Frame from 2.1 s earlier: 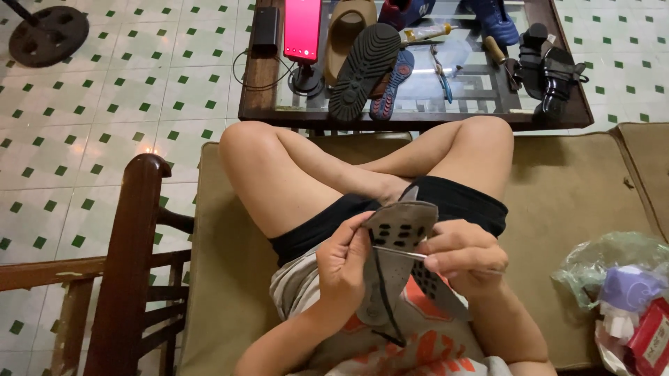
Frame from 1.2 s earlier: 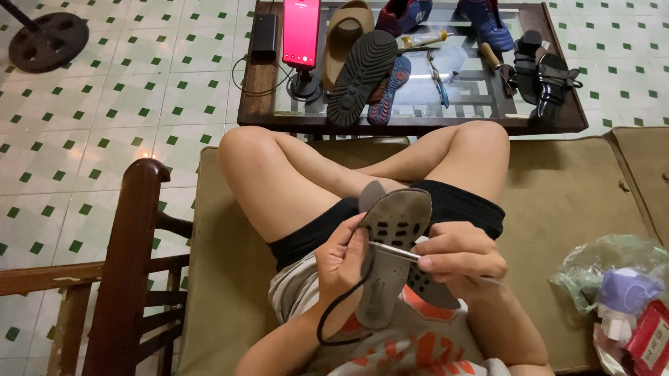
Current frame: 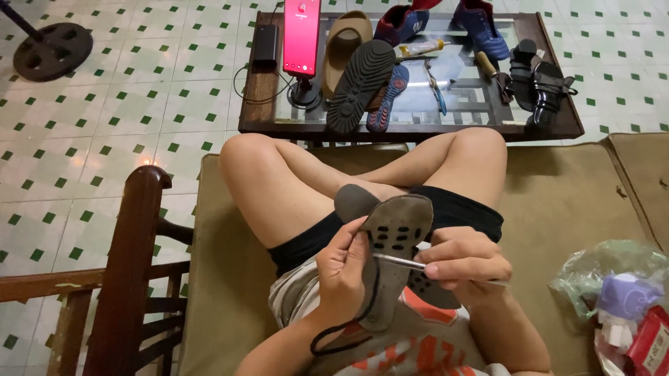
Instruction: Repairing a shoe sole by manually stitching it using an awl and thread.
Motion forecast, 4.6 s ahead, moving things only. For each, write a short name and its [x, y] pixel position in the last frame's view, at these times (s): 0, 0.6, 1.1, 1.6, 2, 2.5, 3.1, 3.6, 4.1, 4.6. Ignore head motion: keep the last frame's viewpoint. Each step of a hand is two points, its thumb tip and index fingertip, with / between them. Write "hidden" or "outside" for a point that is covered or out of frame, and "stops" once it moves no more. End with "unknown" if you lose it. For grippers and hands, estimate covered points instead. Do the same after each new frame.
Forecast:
grey shoe sole with stitched-on flap: [391, 256] [391, 262] [383, 255] [379, 227] [392, 238] [390, 232] [402, 227] [376, 233] [387, 224] [391, 226]
thin metal awl: [420, 267] [418, 255] [449, 255] [432, 205] [425, 190] [397, 209] [384, 200] [427, 224] hidden hidden
black cord: [350, 322] [351, 330] [384, 316] [357, 320] [293, 300] [302, 304] [308, 304] [302, 280] [311, 331] [329, 323]
left hand: [361, 235]/[374, 219] [366, 238]/[382, 226] [358, 238]/[370, 224] [364, 252]/[391, 264] [378, 246]/[398, 255] [382, 247]/[402, 230] [369, 253]/[396, 238] [350, 209]/[359, 202] [362, 230]/[365, 214] [357, 236]/[362, 221]
right hand: [450, 280]/[427, 271] [438, 263]/[422, 256] [484, 266]/[462, 261] [416, 220]/[385, 203] [396, 215]/[374, 201] [381, 248]/[378, 220] [422, 190]/[411, 194] [441, 229]/[433, 224] [392, 268]/[377, 241] [391, 257]/[375, 246]

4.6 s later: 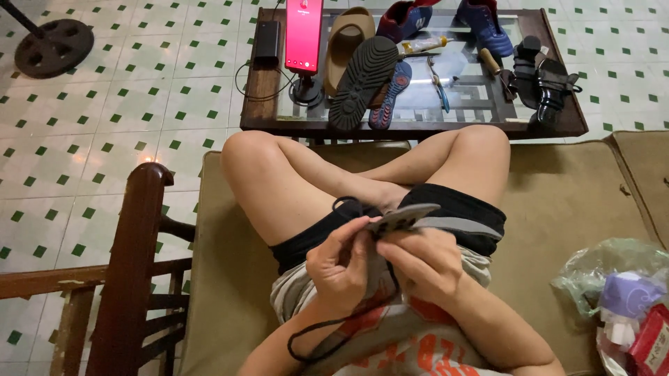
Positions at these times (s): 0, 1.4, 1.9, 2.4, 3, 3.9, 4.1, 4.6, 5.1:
grey shoe sole with stitched-on flap: [397, 225] [342, 197] [338, 198] [346, 202] [364, 211] [363, 201] [360, 213] stops
thin metal awl: hidden hidden hidden hidden [398, 252] [382, 225] [396, 231] [400, 244] [387, 243]
black cord: [334, 322] [434, 251] hidden hidden [352, 243] [355, 223] [346, 234] [349, 239] [352, 243]
left hand: [363, 235]/[368, 220] [317, 182]/[319, 173] [314, 183]/[313, 170] [323, 190]/[324, 182] [333, 219]/[338, 204] [342, 222]/[346, 205] [333, 216]/[339, 200] [336, 221]/[341, 203] [339, 227]/[342, 208]
right hand: [397, 256]/[381, 245] [553, 329]/[531, 315] unknown

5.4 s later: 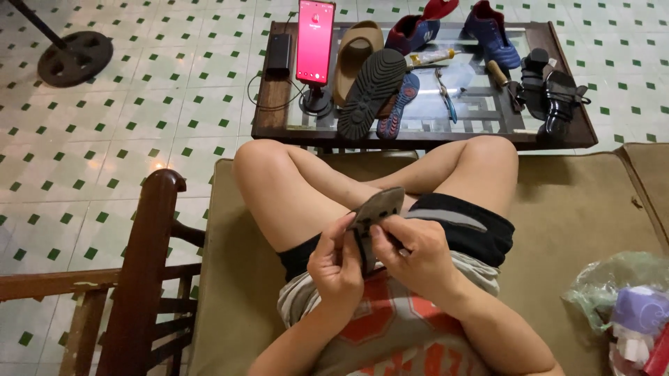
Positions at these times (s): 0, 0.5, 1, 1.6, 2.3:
grey shoe sole with stitched-on flap: [374, 219] [370, 204] [378, 264] [381, 286] [386, 288]
thin metal awl: [399, 249] [379, 238] [408, 182] [437, 151] [419, 175]
black cord: [362, 251] [361, 240] [366, 303] [385, 223] [387, 220]
left hand: [350, 236]/[352, 218] [346, 221]/[351, 204] [358, 226]/[368, 216] [367, 248]/[379, 236] [369, 250]/[380, 238]
right hand: [376, 227]/[387, 242] [372, 220]/[377, 220] [393, 202]/[370, 202] [415, 159]/[416, 158] [405, 182]/[397, 184]

